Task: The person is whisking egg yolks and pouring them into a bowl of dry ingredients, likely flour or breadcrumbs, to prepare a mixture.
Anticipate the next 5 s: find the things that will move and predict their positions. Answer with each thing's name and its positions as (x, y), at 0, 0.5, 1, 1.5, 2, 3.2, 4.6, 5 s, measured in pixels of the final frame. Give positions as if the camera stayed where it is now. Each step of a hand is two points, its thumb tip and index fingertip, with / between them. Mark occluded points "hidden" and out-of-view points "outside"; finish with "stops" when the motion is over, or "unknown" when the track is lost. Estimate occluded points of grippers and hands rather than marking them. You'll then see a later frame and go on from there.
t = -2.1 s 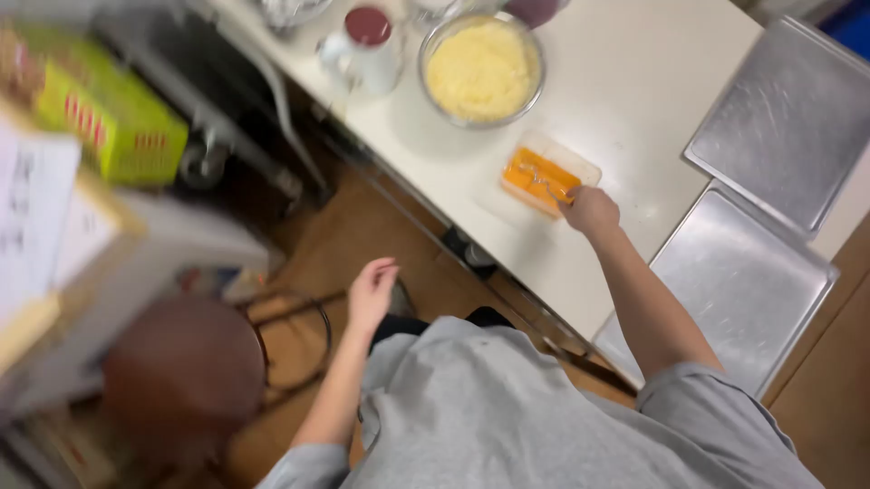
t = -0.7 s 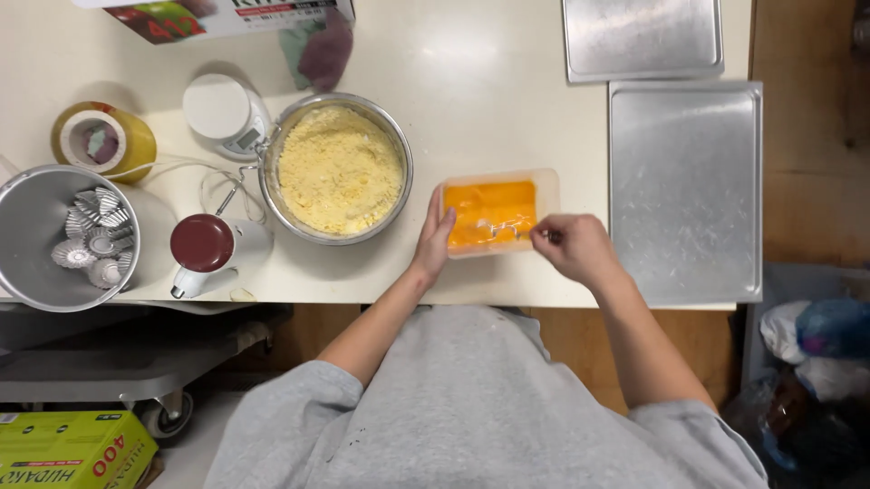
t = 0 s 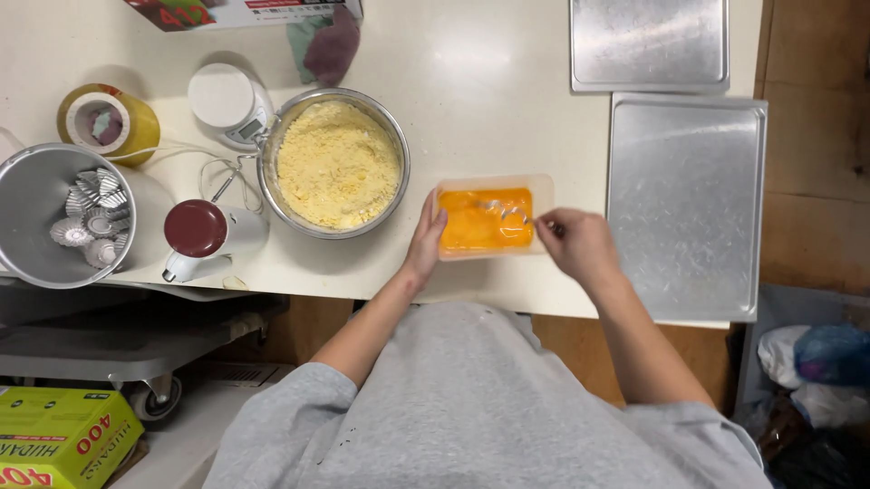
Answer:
metal spiral dough hook: (523, 217) (502, 236) (502, 218) (528, 222) (522, 233) (558, 212) (509, 215) (504, 208)
right hand: (533, 225)/(538, 223) (525, 232)/(531, 230) (519, 233)/(524, 232) (539, 231)/(545, 231) (538, 230)/(543, 230) (573, 217)/(580, 216) (529, 212)/(535, 209) (526, 219)/(532, 216)

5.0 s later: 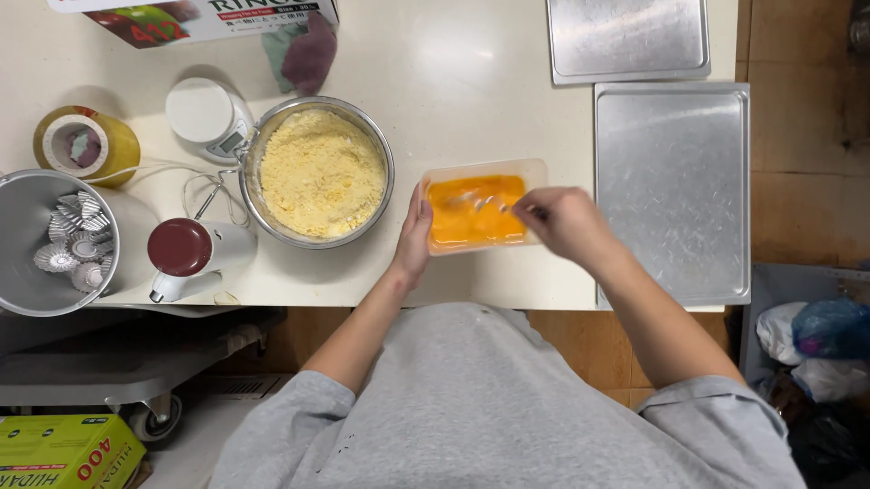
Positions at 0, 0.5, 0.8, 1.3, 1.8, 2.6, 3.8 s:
metal spiral dough hook: (498, 204) (504, 204) (509, 224) (495, 231) (504, 225) (489, 219) (520, 226)
left hand: (424, 199)/(429, 178) (425, 197)/(432, 174) (423, 198)/(429, 175) (431, 196)/(434, 180) (437, 202)/(430, 184) stops
right hand: (520, 214)/(527, 210) (527, 214)/(532, 211) (538, 221)/(540, 217) (511, 226)/(515, 223) (519, 224)/(522, 222) (504, 222)/(508, 219) (538, 220)/(542, 219)

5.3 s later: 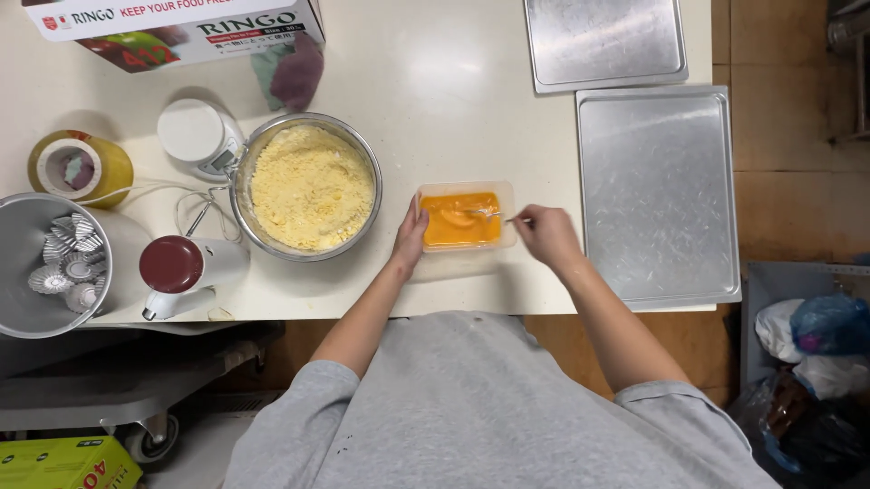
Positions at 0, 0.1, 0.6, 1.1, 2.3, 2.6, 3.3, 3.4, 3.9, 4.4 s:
metal spiral dough hook: (500, 217) (516, 206) (494, 207) (469, 212) (482, 213) (481, 221) (501, 216) (490, 235) (499, 235) (483, 223)
right hand: (518, 218)/(523, 217) (526, 210)/(529, 210) (499, 207)/(505, 208) (477, 211)/(480, 210) (492, 217)/(497, 216) (499, 225)/(504, 224) (510, 224)/(514, 222) (510, 230)/(512, 227) (518, 228)/(520, 226) (502, 222)/(506, 219)

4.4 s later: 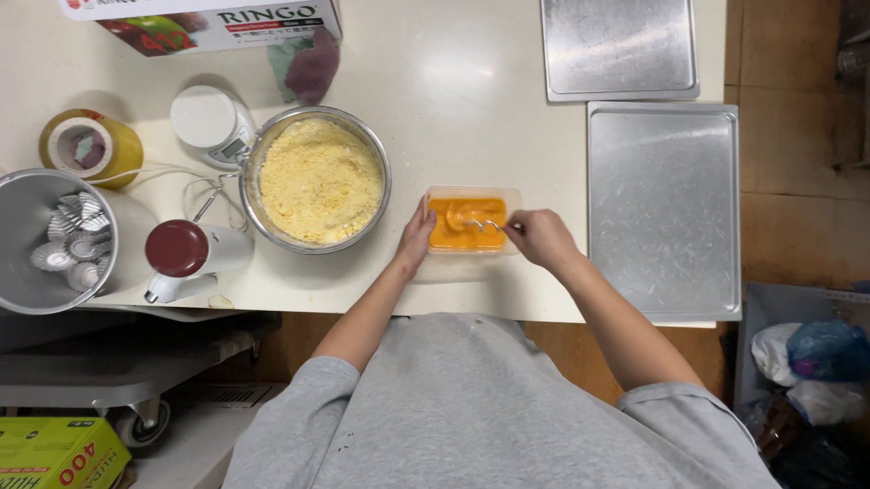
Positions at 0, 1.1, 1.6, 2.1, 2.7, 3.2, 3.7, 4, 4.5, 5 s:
metal spiral dough hook: (492, 225) (475, 235) (482, 222) (500, 217) (479, 240) (484, 233) (499, 220) (499, 232) (502, 209) (515, 216)
right hand: (512, 225)/(516, 223) (497, 236)/(499, 232) (500, 231)/(505, 229) (507, 226)/(511, 225) (504, 239)/(504, 236) (501, 240)/(506, 238) (508, 228)/(513, 229) (517, 238)/(522, 237) (514, 215)/(520, 214) (519, 220)/(523, 220)

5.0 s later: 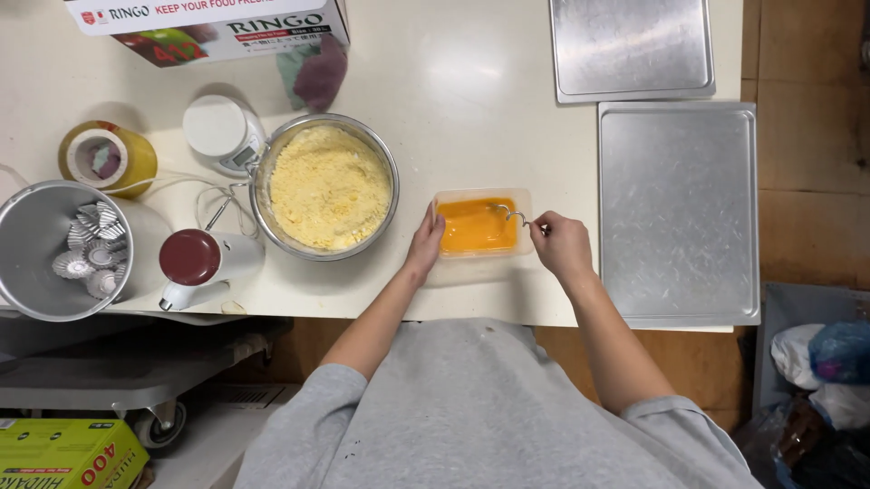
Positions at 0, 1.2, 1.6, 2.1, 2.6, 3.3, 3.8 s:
metal spiral dough hook: (522, 219) (497, 225) (482, 238) (487, 240) (505, 235) (520, 232) (527, 232)
right hand: (525, 222)/(530, 222) (508, 226)/(512, 225) (505, 230)/(510, 227) (511, 232)/(515, 230) (526, 231)/(531, 230) (533, 232)/(537, 231) (537, 231)/(542, 230)

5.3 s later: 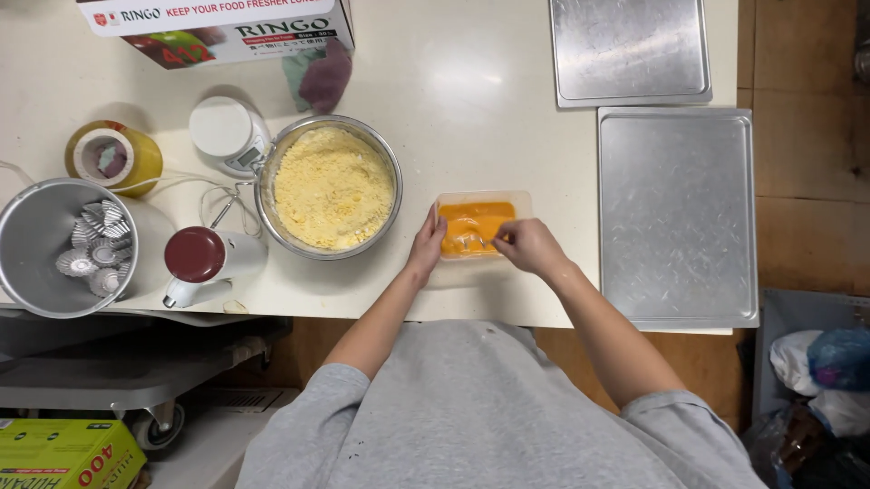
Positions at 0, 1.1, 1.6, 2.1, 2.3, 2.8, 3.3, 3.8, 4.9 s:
clear plastic container of egg yolks: (481, 225) (486, 225) (514, 202) (529, 198) (539, 199) (560, 204) (560, 202) (554, 197) (547, 203)
metal spiral dough hook: (484, 242) (512, 226) (607, 201) (626, 210) (631, 212) (618, 234) (699, 218) (619, 238) (628, 236)
left hand: (444, 216)/(439, 201) (439, 215)/(439, 195) (458, 204)/(451, 171) (472, 212)/(460, 171) (482, 212)/(468, 170) (504, 213)/(489, 171) (504, 209)/(491, 167) (499, 202)/(483, 163) (488, 205)/(479, 169)
right hand: (503, 238)/(506, 236) (530, 231)/(535, 230) (638, 210)/(644, 206) (653, 219)/(659, 217) (659, 222)/(665, 223) (657, 247)/(658, 250) (753, 234)/(756, 240) (637, 251)/(639, 252) (658, 247)/(662, 250)

